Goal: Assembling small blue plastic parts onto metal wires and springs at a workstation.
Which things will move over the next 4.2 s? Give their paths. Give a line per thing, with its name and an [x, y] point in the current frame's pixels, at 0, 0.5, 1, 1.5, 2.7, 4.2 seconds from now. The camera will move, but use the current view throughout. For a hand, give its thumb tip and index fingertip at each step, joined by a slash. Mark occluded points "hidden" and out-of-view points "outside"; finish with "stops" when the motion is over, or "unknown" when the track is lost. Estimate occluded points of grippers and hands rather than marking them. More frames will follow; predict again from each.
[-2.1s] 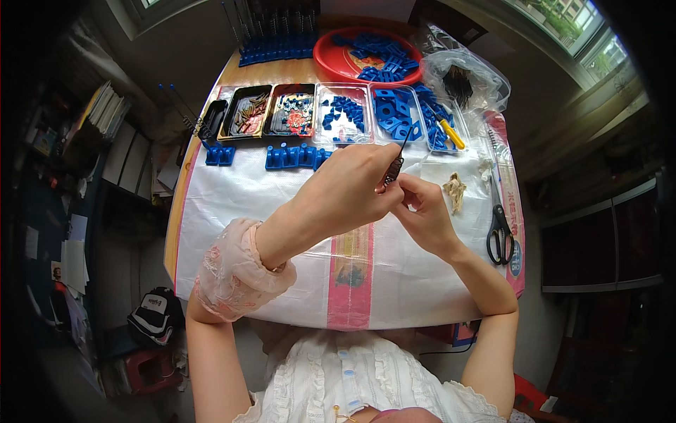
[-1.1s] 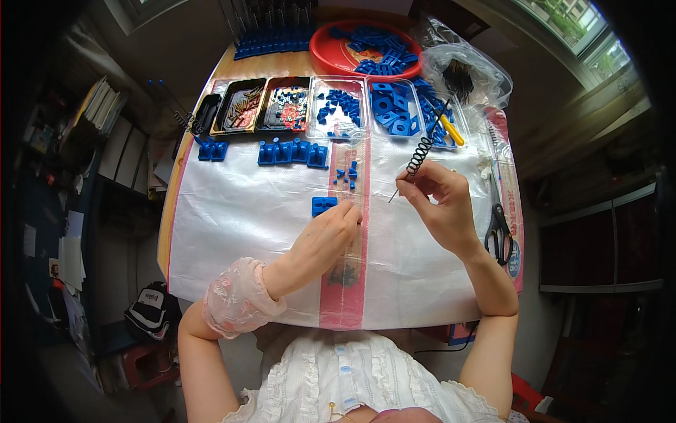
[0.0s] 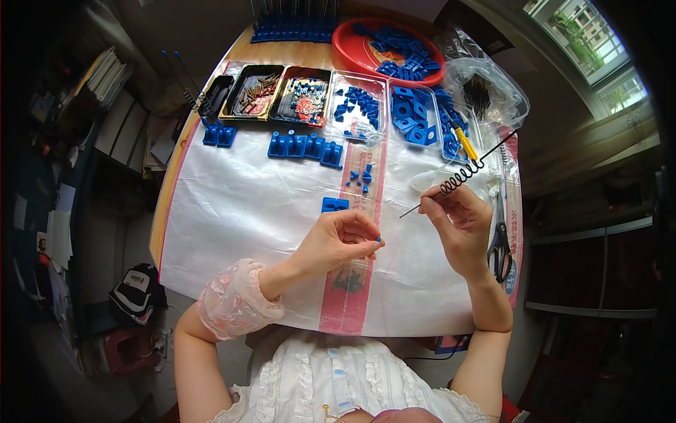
black coiled spring wire: [461, 177] [459, 180] [446, 192] [424, 203] [412, 209] [437, 210]
left hand: [380, 246]/[377, 239] [377, 243]/[377, 237] [376, 240]/[378, 233] [378, 244]/[376, 238] [377, 244]/[377, 238] [377, 240]/[377, 221]
right hand: [423, 202]/[424, 197] [420, 206]/[420, 199] [406, 219]/[408, 210] [393, 228]/[396, 219] [386, 230]/[387, 223] [403, 227]/[404, 224]

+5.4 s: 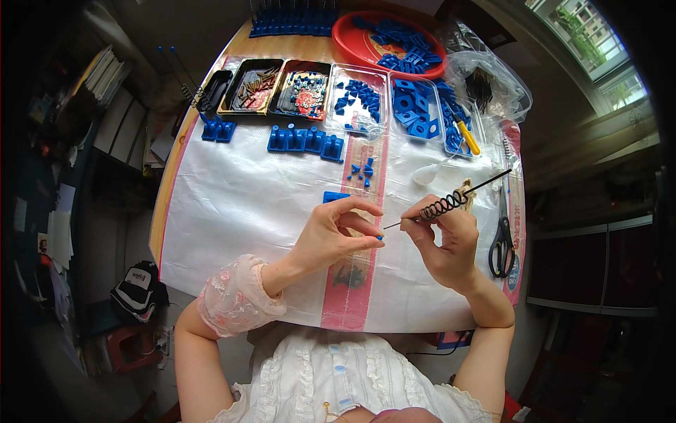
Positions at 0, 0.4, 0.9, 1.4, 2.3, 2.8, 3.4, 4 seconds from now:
black coiled spring wire: [444, 205] [443, 207] [435, 207] [431, 206] stops
right hand: [407, 223]/[409, 221] [406, 224]/[408, 220] [395, 227]/[400, 219] stops

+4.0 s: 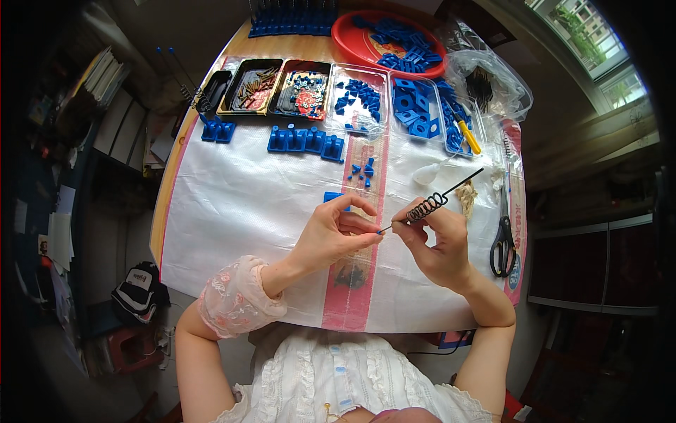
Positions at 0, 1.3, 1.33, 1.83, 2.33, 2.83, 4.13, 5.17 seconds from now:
black coiled spring wire: [427, 206] [423, 206] [423, 206] [420, 205] [394, 193] stops
crumpled beige rag: [466, 197] [466, 197] [466, 197] [466, 197] [466, 197] [466, 197] [393, 230] hidden
right hand: [393, 227]/[398, 221] [395, 225]/[399, 223] [396, 225]/[399, 224] [392, 223]/[395, 216] [384, 212]/[385, 204] [382, 212]/[379, 201] [403, 237]/[401, 229] [382, 239]/[378, 226]

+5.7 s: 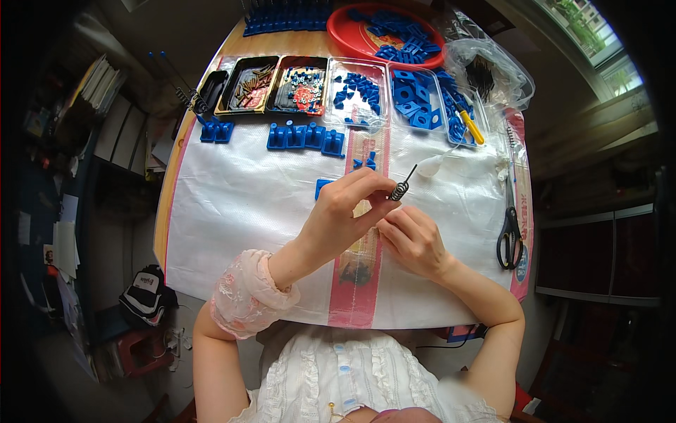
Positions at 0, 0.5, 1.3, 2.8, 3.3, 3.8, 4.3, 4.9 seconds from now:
crumpled beige rag: hidden hidden [374, 230] [402, 219] [396, 222] [396, 227] [390, 234] [393, 232]
right hand: [387, 232]/[382, 220] [387, 231]/[383, 221] [384, 237]/[382, 228] [403, 206]/[402, 201] [388, 215]/[389, 213] [391, 219]/[392, 218] [385, 224]/[390, 222] [384, 217]/[390, 219]

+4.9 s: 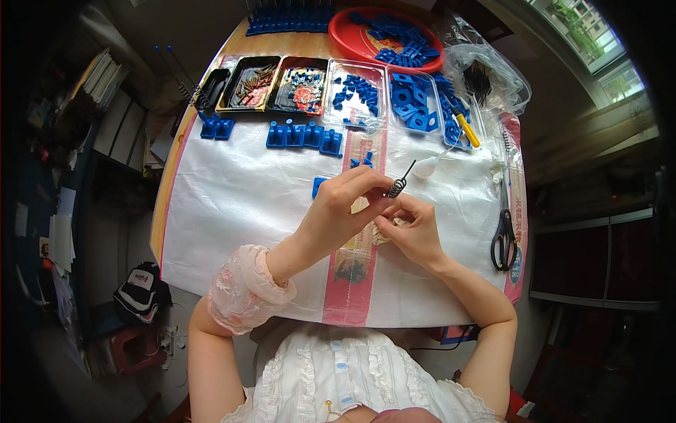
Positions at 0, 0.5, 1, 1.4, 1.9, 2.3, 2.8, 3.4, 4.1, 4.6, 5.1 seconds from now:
crumpled beige rag: [388, 228] [389, 225] [390, 225] [396, 237] [492, 203] [504, 221] stops
blue plastic cone sleeve: hidden hidden hidden hidden hidden hidden hidden hidden [373, 138] [422, 141] [427, 145]
left hand: [384, 200]/[387, 186] [385, 201]/[387, 186] [385, 201]/[387, 188] [385, 201]/[388, 187] [388, 201]/[389, 188] [384, 201]/[388, 185] [385, 205]/[392, 186] [347, 164]/[351, 158] [373, 144]/[372, 136] [416, 146]/[423, 135] [421, 155]/[427, 140]
right hand: [379, 216]/[385, 218] [382, 210]/[387, 213] [384, 213]/[388, 215] [383, 225]/[389, 226] [485, 193]/[487, 193] [393, 205]/[398, 184] [387, 195]/[390, 185] [390, 193]/[393, 187] [391, 191]/[394, 185] stops

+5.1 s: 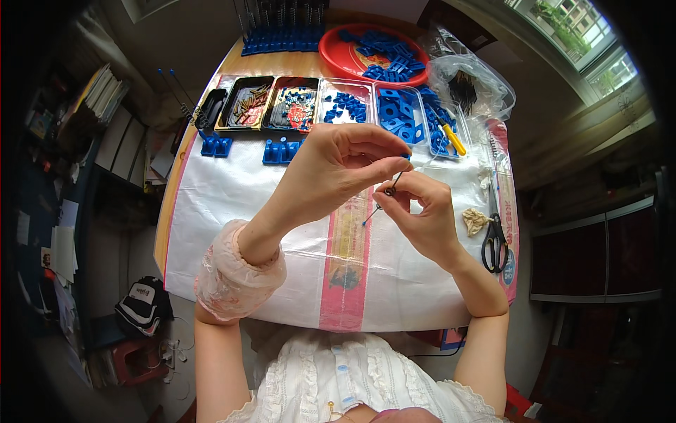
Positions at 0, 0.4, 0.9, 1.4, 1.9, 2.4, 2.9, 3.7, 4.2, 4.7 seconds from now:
black coiled spring wire: [391, 191] [390, 192] [389, 192] [388, 192] [389, 194] [389, 193] [390, 196] [404, 215] [455, 203] [444, 209]
tiny blue end cap: [363, 223] [363, 223] [363, 223] [364, 224] [363, 224] hidden hidden hidden [382, 223] [375, 231]
blue plastic cone sleeve: [406, 157] [407, 160] [408, 161] [405, 162] [393, 184] [394, 184] [393, 188] [420, 205] [479, 193] [468, 197]
left hand: [400, 166]/[406, 152] [395, 170]/[406, 152] [396, 169]/[406, 152] [395, 169]/[406, 154] [384, 191]/[390, 175] [368, 216]/[373, 188] [370, 220]/[372, 211] [375, 230]/[377, 224] [368, 229]/[374, 220] [372, 235]/[375, 233]
right hand: [378, 197]/[382, 193] [377, 198]/[383, 192] [376, 198]/[381, 193] [376, 198]/[381, 193] [376, 196]/[385, 195] [378, 196]/[388, 199] [375, 198]/[387, 201] [388, 231]/[386, 220] [422, 212]/[419, 213] [414, 217]/[412, 217]

